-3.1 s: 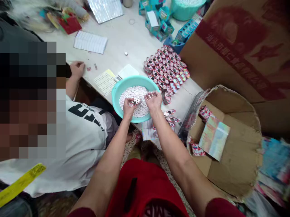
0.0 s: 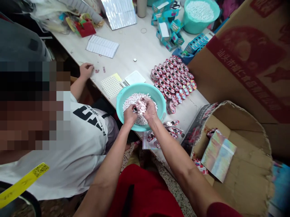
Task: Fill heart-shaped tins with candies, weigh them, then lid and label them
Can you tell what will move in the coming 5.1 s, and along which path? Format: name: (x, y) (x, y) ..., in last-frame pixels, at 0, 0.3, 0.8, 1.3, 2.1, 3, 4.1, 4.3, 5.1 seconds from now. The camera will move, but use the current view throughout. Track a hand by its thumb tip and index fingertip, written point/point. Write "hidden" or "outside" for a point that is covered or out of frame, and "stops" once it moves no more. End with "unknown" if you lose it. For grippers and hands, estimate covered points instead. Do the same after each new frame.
pink patterned candy tin: (135, 109) (137, 110) (132, 108) (136, 110) (139, 109) (135, 104) (154, 142) (150, 149) (152, 147)
left hand: (138, 112)/(138, 106) (140, 115)/(140, 109) (135, 111)/(132, 106) (139, 113)/(136, 108) (140, 113)/(140, 108) (139, 109)/(135, 97) (155, 148)/(154, 140) (154, 153)/(149, 144) (153, 151)/(152, 147)
right hand: (144, 96)/(142, 100) (147, 99)/(143, 105) (139, 118)/(142, 108) (145, 97)/(147, 103) (149, 100)/(151, 107) (225, 137)/(228, 135) (204, 161)/(204, 158) (195, 160)/(195, 154) (190, 160)/(193, 153)

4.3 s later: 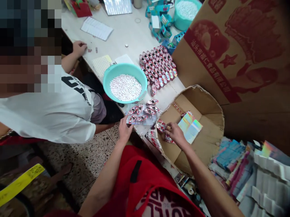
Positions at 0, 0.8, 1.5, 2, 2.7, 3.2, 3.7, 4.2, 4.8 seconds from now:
pink patterned candy tin: (130, 121) (132, 121) (124, 89) (126, 88) stops
bunch of pink patterned tins: (135, 112) (135, 112) (135, 112) (135, 107) (142, 110) (142, 109) (137, 111) (132, 112) (130, 116)
bunch of pink patterned tins: (151, 108) (151, 108) (151, 108) (149, 110) (149, 110) (150, 110) (147, 107) (143, 110) (147, 115)
left hand: (133, 124)/(129, 116) (133, 125)/(131, 120) (126, 92)/(119, 87) (136, 116)/(134, 111) (144, 116)/(143, 103) (144, 115)/(139, 105) (138, 117)/(135, 108) (135, 119)/(130, 109) (127, 124)/(135, 107)
right hand: (166, 132)/(166, 128) (162, 133)/(165, 127) (161, 103)/(161, 99) (151, 118)/(150, 97) (149, 118)/(148, 103) (151, 120)/(153, 102) (147, 117)/(150, 103) (145, 114)/(142, 107) (145, 121)/(148, 112)

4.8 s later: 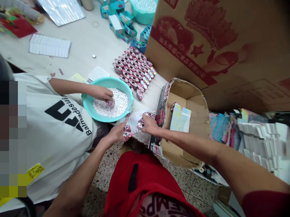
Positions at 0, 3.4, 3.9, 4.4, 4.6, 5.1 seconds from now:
bunch of pink patterned tins: (127, 131) hidden hidden outside outside outside
bunch of pink patterned tins: (143, 122) outside outside outside outside outside
right hand: (143, 129)/(142, 119) outside outside outside outside outside

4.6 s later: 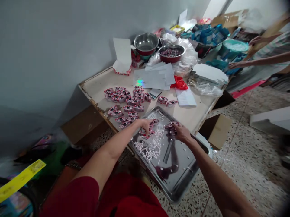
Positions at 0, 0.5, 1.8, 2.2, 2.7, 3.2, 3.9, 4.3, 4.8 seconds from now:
bunch of pink patterned tins: (148, 128) (144, 128) (135, 127) (152, 107) (188, 106) (188, 112) (183, 112) stops
bunch of pink patterned tins: (172, 128) (176, 137) (184, 146) stops
left hand: (147, 137)/(154, 124) (142, 136)/(148, 122) (135, 128)/(137, 120) (151, 112)/(157, 101) (185, 110)/(190, 103) (185, 116)/(190, 109) (155, 118)/(156, 112) (153, 122)/(155, 117) (152, 122)/(157, 121)
right hand: (175, 135)/(172, 126) (178, 140)/(178, 132) (144, 133)/(144, 130) (148, 137)/(151, 133) (141, 143)/(144, 138) (144, 147)/(150, 137) (171, 128)/(166, 129) (165, 114)/(164, 116) (173, 131)/(176, 131)

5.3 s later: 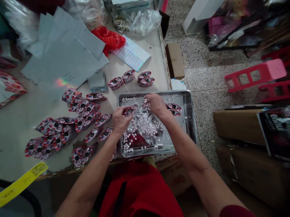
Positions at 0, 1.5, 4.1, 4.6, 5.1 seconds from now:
pink patterned candy tin: (130, 110) (133, 105) stops
small digital scale: (97, 81) (97, 81) (97, 81) (107, 107) (118, 137)
left hand: (131, 115)/(131, 108) (150, 128)/(151, 125) unknown
right hand: (151, 103)/(144, 101) (184, 120)/(183, 119) (87, 93)/(94, 83) unknown

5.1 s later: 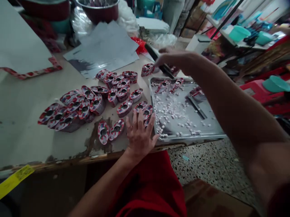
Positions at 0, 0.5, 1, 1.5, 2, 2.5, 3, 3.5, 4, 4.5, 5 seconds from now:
small digital scale: (153, 109) (179, 152) (140, 149) (133, 126) (138, 130) stops
left hand: (157, 134)/(153, 115) (146, 128)/(151, 117) (137, 118)/(143, 110) (132, 113)/(140, 106) (118, 113)/(126, 105) (107, 123)/(110, 116) (126, 106)/(135, 98) (87, 136)/(83, 129) (107, 124)/(98, 116) (105, 127)/(97, 113) (104, 121)/(94, 114)

